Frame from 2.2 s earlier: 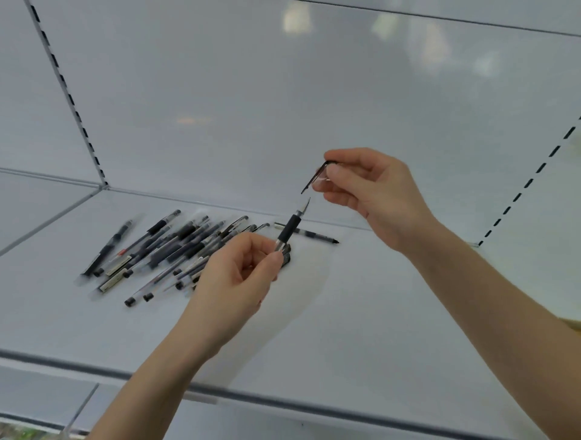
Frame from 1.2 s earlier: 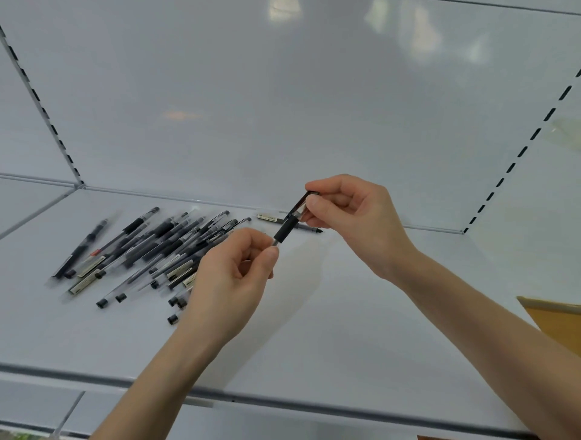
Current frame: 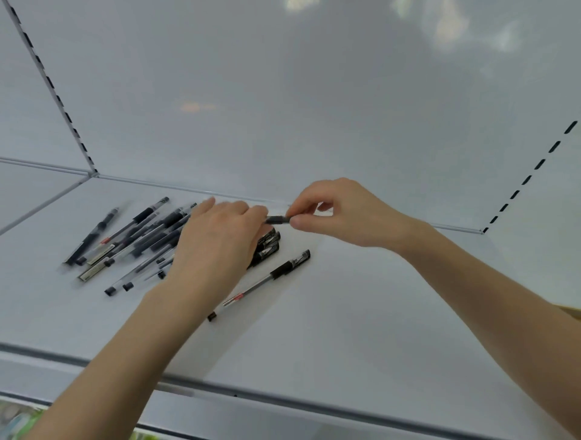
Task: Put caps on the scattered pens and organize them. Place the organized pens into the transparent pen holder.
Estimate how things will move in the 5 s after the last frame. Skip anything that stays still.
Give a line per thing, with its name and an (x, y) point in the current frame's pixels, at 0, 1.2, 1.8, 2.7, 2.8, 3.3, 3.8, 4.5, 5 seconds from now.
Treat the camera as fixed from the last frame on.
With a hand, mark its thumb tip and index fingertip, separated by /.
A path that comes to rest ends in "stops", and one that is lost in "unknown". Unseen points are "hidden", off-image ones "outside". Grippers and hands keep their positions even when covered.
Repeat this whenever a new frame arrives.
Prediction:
black-grip gel pen: (259, 284) (259, 284) (259, 284) (259, 284) (259, 284) (259, 284) (259, 284) (230, 281) (192, 279)
gray rollerball pen: (272, 220) (267, 225) (269, 235) (280, 237) (282, 238) (286, 238) (251, 245) (239, 241) (167, 200)
clear pen cap: hidden (335, 188) (346, 190) (342, 187) (337, 191) (325, 204) (272, 232) hidden hidden
left hand: (262, 226)/(250, 225) (272, 228)/(276, 239) (268, 244)/(277, 252) (283, 244)/(291, 254) (284, 246)/(292, 255) (286, 244)/(292, 260) (254, 244)/(249, 251) (232, 260)/(206, 251) (164, 217)/(151, 235)
right hand: (290, 216)/(285, 217) (331, 197)/(326, 183) (340, 194)/(345, 181) (350, 171)/(349, 161) (346, 177)/(343, 165) (331, 195)/(330, 187) (309, 223)/(307, 211) (264, 250)/(288, 271) (237, 252)/(243, 258)

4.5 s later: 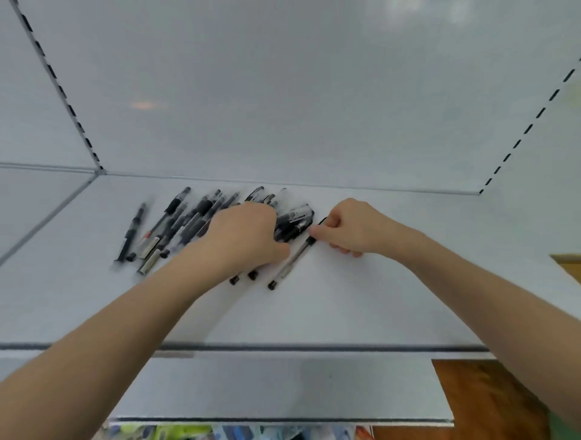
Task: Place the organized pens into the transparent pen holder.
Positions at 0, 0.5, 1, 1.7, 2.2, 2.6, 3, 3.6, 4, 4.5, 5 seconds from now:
black-grip gel pen: (298, 254) (269, 254) (234, 257) hidden hidden outside outside outside outside stops
gray rollerball pen: (283, 220) (205, 187) (98, 257) hidden hidden outside outside outside outside outside outside
black-grip gel pen: hidden (277, 247) (261, 230) outside hidden outside outside outside outside outside outside
black-grip gel pen: hidden hidden (103, 268) hidden hidden outside outside outside outside outside outside
black-grip gel pen: hidden hidden (114, 270) hidden hidden outside outside outside outside outside outside
left hand: (282, 238)/(263, 231) (220, 202)/(211, 220) (149, 258)/(144, 290) outside unknown
right hand: (308, 227)/(329, 244) (284, 231)/(296, 234) (260, 211)/(262, 222) outside outside outside outside outside outside outside outside

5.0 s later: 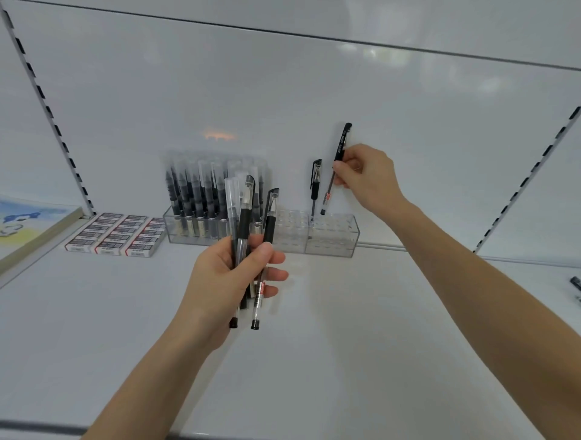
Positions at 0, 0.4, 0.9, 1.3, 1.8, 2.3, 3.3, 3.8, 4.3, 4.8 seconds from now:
gray rollerball pen: (232, 231) (236, 234) (242, 230) (272, 232) (249, 246) (258, 246) (257, 254) (286, 255) (301, 257) (266, 264)
black-grip gel pen: (336, 169) (329, 190) (319, 201) stops
black-grip gel pen: (265, 259) (268, 262) (275, 256) (307, 259) (369, 162) (338, 197) (337, 200) (332, 205) stops
black-grip gel pen: (241, 251) (245, 255) (251, 249) (278, 250) (251, 260) (257, 270) (266, 268) (295, 266) (323, 244) (383, 162)
gray rollerball pen: hidden hidden hidden hidden hidden hidden (280, 245) (308, 242) (328, 250) (280, 251)
left hand: (268, 243)/(269, 240) (271, 248)/(271, 244) (278, 243)/(281, 239) (308, 248)/(314, 243) (275, 238)/(275, 260) (265, 249)/(279, 262) (279, 249)/(293, 254) (310, 266)/(313, 269) (317, 259)/(329, 271) (288, 256)/(298, 257)
right hand: (336, 163)/(336, 165) (331, 183)/(329, 185) (339, 187)/(340, 186) (314, 217)/(318, 215) (384, 139)/(385, 137) (344, 177)/(343, 174) (342, 181)/(343, 183) (310, 215)/(315, 226) (322, 219)/(332, 213) (397, 141)/(404, 138)

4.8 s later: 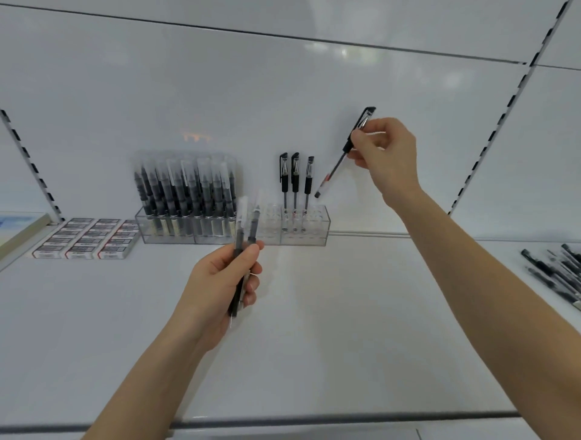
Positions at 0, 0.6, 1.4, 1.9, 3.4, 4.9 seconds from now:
gray rollerball pen: (238, 254) (240, 247) (187, 236) (123, 220) (160, 217) (236, 194)
black-grip gel pen: (345, 152) (320, 192) (319, 197) stops
gray rollerball pen: (251, 240) (255, 237) (256, 195) (245, 167) hidden (241, 194)
left hand: (259, 245)/(269, 246) (262, 252)/(268, 240) (215, 235)/(223, 225) (172, 221)/(181, 217) (194, 227)/(191, 222) (210, 287)/(214, 263)
right hand: (356, 132)/(362, 129) (324, 176)/(325, 171) (265, 165)/(267, 170) (254, 141)/(252, 141) (213, 182)/(211, 187) (249, 174)/(257, 176)

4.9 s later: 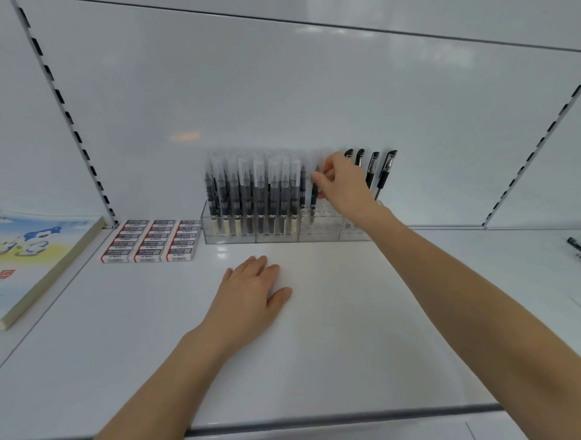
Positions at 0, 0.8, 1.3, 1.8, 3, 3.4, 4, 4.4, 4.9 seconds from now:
left hand: (294, 286)/(281, 262) (355, 344)/(336, 323) outside/(560, 430) outside outside outside outside outside outside
right hand: (312, 171)/(320, 173) (470, 286)/(471, 268) outside outside outside outside outside outside outside

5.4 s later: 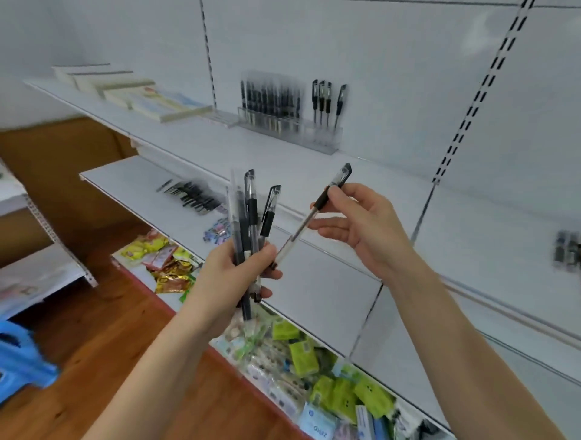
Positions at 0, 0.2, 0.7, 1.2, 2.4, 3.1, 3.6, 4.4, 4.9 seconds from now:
black-grip gel pen: (310, 218) (269, 173) (313, 74) (301, 82) (239, 60) stops
black-grip gel pen: (264, 240) (214, 216) (227, 137) (241, 112) (263, 102) (316, 108) (294, 94) stops
black-grip gel pen: (253, 231) (200, 208) (214, 133) (231, 110) (246, 106) (249, 107) (263, 113) (328, 90) (326, 111)
bunch of clear-capped rollerball pens: (241, 245) (190, 218) (208, 141) (225, 119) (239, 110) (237, 108) (250, 112) stops
left hand: (276, 244)/(275, 241) (220, 217)/(222, 216) (228, 142)/(227, 139) (242, 118)/(241, 116) (248, 110)/(253, 112) (248, 110)/(249, 110) (261, 114)/(261, 114) stops
right hand: (327, 188)/(322, 195) (304, 157)/(298, 165) (332, 73)/(335, 73) (321, 77)/(323, 76) (276, 88)/(269, 92) (324, 93)/(326, 98) (274, 98)/(273, 103) (332, 80)/(332, 82) (329, 100)/(331, 105)

